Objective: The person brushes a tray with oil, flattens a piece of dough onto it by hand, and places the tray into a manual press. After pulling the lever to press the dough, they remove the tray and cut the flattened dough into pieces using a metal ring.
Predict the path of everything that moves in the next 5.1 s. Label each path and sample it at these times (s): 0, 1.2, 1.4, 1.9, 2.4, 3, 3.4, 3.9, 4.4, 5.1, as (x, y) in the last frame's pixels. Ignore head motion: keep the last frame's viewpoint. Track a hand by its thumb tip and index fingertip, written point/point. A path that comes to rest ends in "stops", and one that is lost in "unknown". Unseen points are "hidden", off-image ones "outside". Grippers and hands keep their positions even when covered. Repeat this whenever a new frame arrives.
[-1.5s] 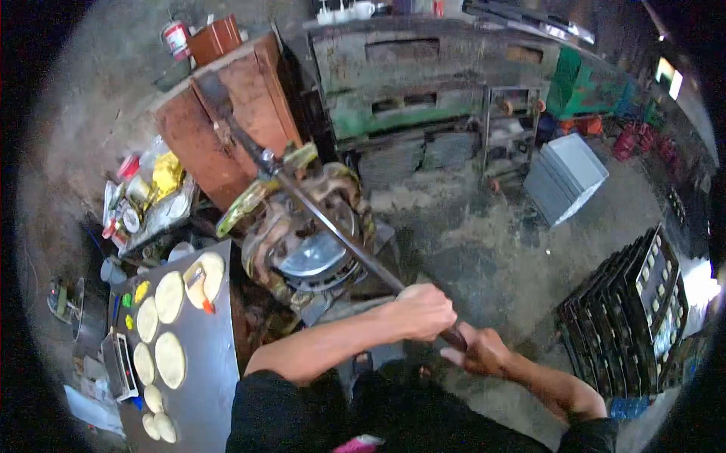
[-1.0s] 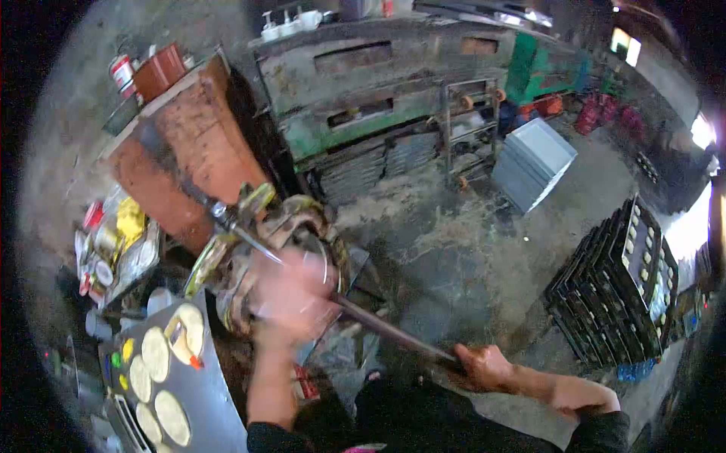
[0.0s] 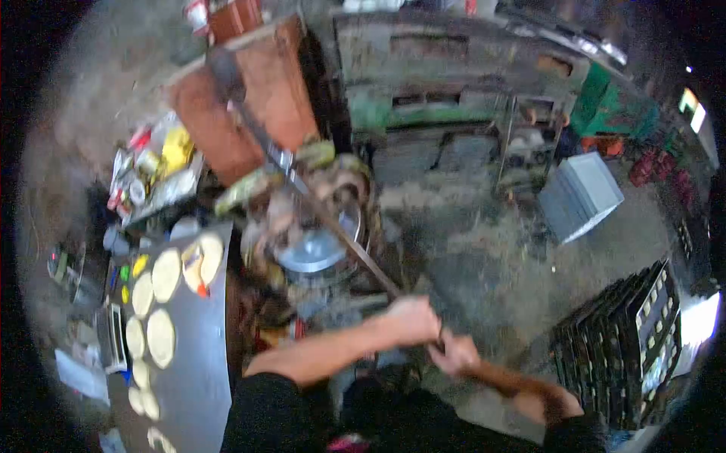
long metal press lever: (315, 206) (254, 132) (247, 123) hidden hidden hidden hidden hidden hidden hidden
round metal tray with handle: (323, 281) (340, 274) (337, 270) (401, 307) (419, 441) outside outside outside hidden hidden
dough round cut into segments: hidden hidden (334, 271) (397, 304) (423, 452) outside outside hidden hidden hidden
left hand: (424, 326)/(422, 320) (248, 156)/(253, 130) (292, 286)/(295, 282) (354, 344)/(363, 342) outside outside outside unknown
right hand: (429, 347)/(439, 335) (358, 264)/(345, 285) (379, 259)/(366, 279) (433, 245)/(434, 264) (373, 394)/(389, 397) outside outside unknown

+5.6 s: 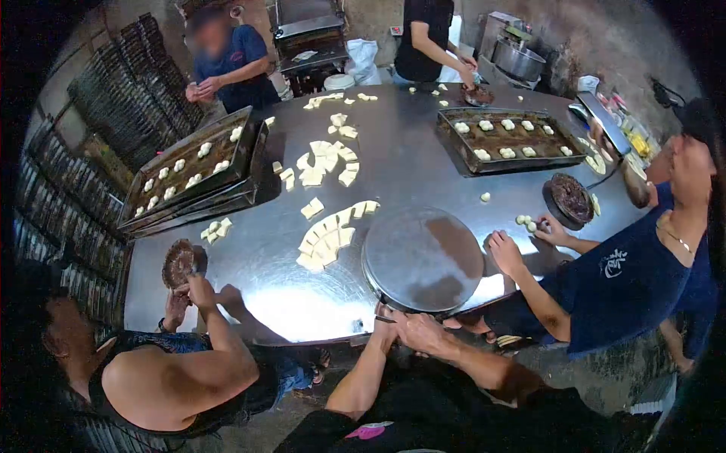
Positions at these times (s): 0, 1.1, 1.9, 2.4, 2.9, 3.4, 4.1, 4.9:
round metal tray with handle: (423, 258) (430, 250) (450, 194) (443, 205) (460, 204) (501, 191) (508, 190) (520, 228)
dough round cut into segments: hidden hidden (413, 236) (413, 236) (413, 236) (441, 234) (444, 239) (434, 231)
left hand: (390, 297)/(392, 291) (408, 280)/(411, 264) (474, 248)/(477, 243) (485, 255)/(485, 249) (467, 255)/(464, 243) (459, 229)/(455, 226) (451, 275)/(443, 274) (430, 232)/(426, 215)
right hand: (395, 326)/(399, 317) (405, 312)/(411, 302) (479, 217)/(489, 207) (474, 247)/(484, 237) (487, 252)/(494, 243) (520, 230)/(525, 231) (534, 218)/(545, 214) (591, 307)/(587, 302)

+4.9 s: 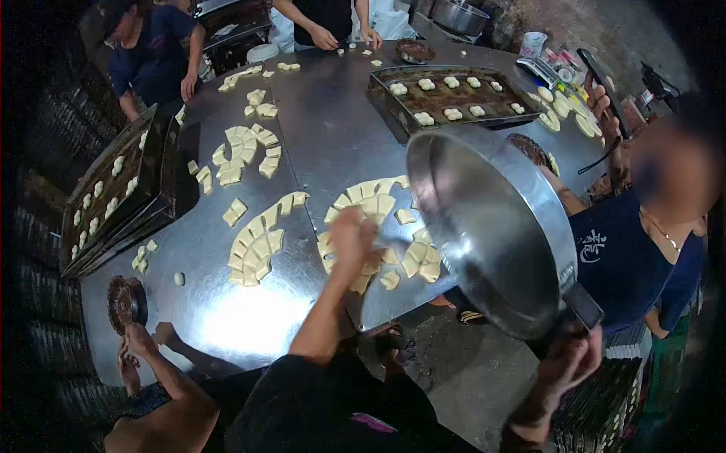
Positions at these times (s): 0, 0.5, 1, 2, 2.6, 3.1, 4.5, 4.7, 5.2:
round metal tray with handle: (490, 232) (474, 371) (539, 451) (596, 350) (597, 232) (576, 193) (576, 177) stops
dough round cut into segments: (377, 232) (317, 227) stops
pastry brush with orange tip: hidden hidden hidden hidden (643, 182) (634, 164) (617, 173) (603, 153) (596, 150)
left hand: (372, 226)/(365, 206) (336, 229)/(316, 216) (509, 416)/(506, 405) (607, 345)/(605, 334) (609, 231)/(603, 220) (585, 191)/(577, 185) (573, 165)/(568, 161) stops
right hand: (581, 335)/(574, 322) (567, 437)/(568, 422) outside (615, 370)/(613, 371) (617, 244)/(614, 244) (618, 179)/(617, 178) (610, 182)/(608, 181) (595, 157)/(593, 158) (593, 160)/(591, 159)

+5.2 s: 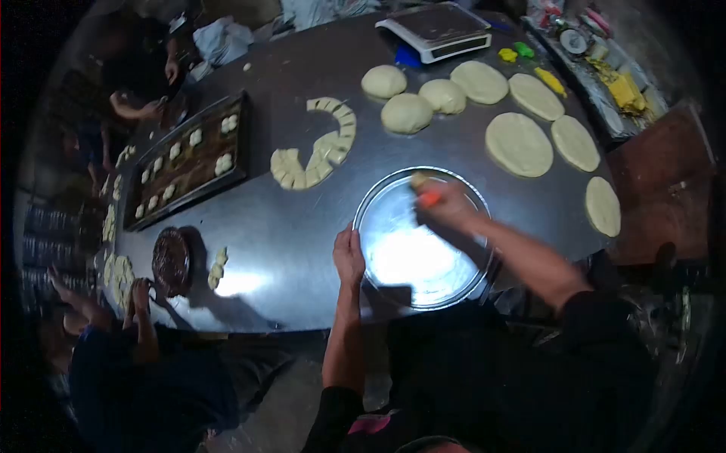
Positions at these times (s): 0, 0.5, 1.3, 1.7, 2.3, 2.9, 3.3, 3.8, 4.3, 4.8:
round metal tray with handle: (422, 239) (395, 243) (399, 242) (399, 242) (399, 242) (397, 239) (404, 249) (414, 254) (421, 249) (423, 247)
pastry brush with orange tip: (424, 190) (596, 182) (592, 204) stops
large flat dough disc: (518, 144) (518, 144) (526, 140) (522, 136) (400, 245) (400, 238) (407, 248) (413, 251) (418, 247) (422, 246)
left hand: (354, 233)/(354, 223) (335, 222)/(329, 216) (517, 111)/(514, 107) (513, 125)/(511, 121) (380, 228)/(383, 218) (389, 242)/(379, 213) (398, 248)/(385, 219) (412, 236)/(408, 205) (410, 243)/(398, 215) (369, 216)/(365, 196)
right hand: (422, 214)/(423, 210) (591, 191)/(592, 185) (550, 124)/(545, 121) (547, 140)/(541, 128) (420, 223)/(418, 215) (388, 219)/(396, 192) (404, 230)/(409, 203) (415, 229)/(429, 207) (432, 228)/(443, 206) (399, 214)/(406, 189)

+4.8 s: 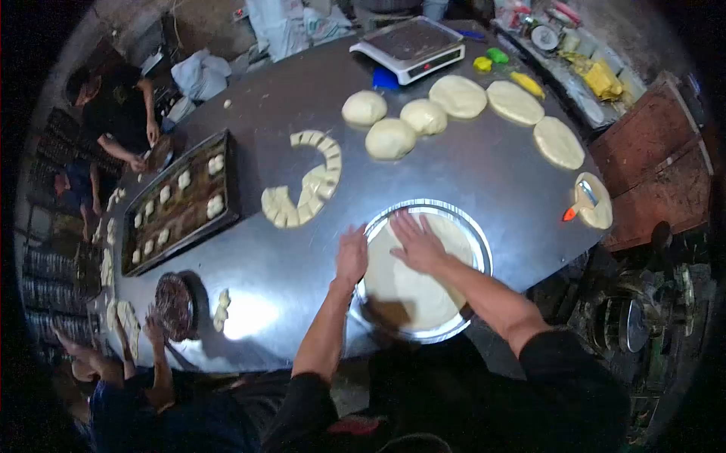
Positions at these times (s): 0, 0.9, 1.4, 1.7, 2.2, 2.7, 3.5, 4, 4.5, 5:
round metal tray with handle: (421, 271) (409, 284) (415, 279) (409, 291) (408, 295) (412, 294) (421, 278) (426, 283) (430, 286) (423, 282)
large flat dough disc: (420, 270) (408, 285) (414, 277) (405, 293) (406, 295) (412, 294) (421, 277) (425, 283) (430, 286) (422, 282)
left hand: (365, 247)/(359, 229) (390, 271)/(377, 245) (345, 275)/(340, 262) (344, 283)/(340, 265) (397, 280)/(386, 254) (397, 273)/(384, 251) (369, 233)/(368, 213) (373, 251)/(371, 232) (416, 260)/(414, 238) (362, 261)/(358, 249)
right hand: (395, 243)/(399, 217) (402, 260)/(398, 231) (362, 288)/(359, 256) (379, 274)/(380, 244) (405, 269)/(406, 240) (416, 267)/(422, 238) (375, 297)/(367, 267) (407, 261)/(408, 233) (428, 257)/(426, 233) (374, 295)/(367, 273)

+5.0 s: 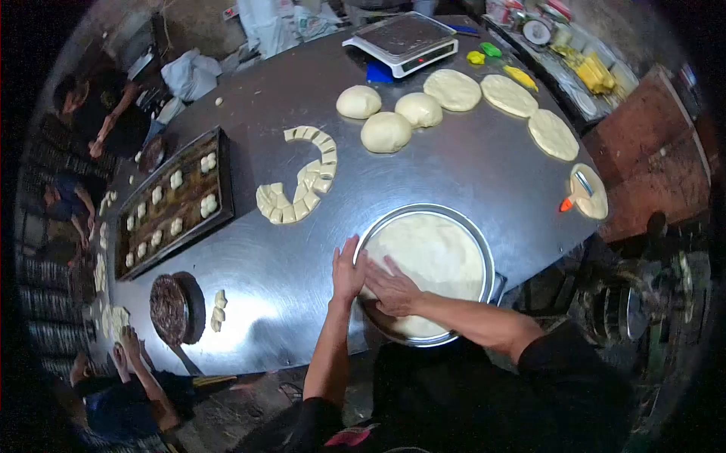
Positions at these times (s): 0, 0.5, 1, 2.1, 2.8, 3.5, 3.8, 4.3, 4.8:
long metal press lever: hidden hidden hidden hidden hidden (707, 251) hidden (681, 343) (651, 332)
round metal tray with handle: (423, 275) (414, 271) (411, 275) (432, 271) (552, 353) (600, 317) stops
large flat dough disc: (423, 275) (414, 270) (412, 272) (438, 272) (559, 356) hidden hidden hidden hidden
left hand: (361, 256)/(356, 243) (402, 244)/(397, 221) (352, 265)/(346, 250) (424, 347)/(430, 355) (535, 365)/(538, 352) (600, 338)/(594, 336) (687, 282)/(689, 273) (632, 431)/(635, 427) (598, 433)/(599, 431)
right hand: (374, 290)/(367, 268) (411, 244)/(408, 218) (399, 251)/(399, 222) (496, 255)/(500, 253) (540, 395)/(539, 392) unknown

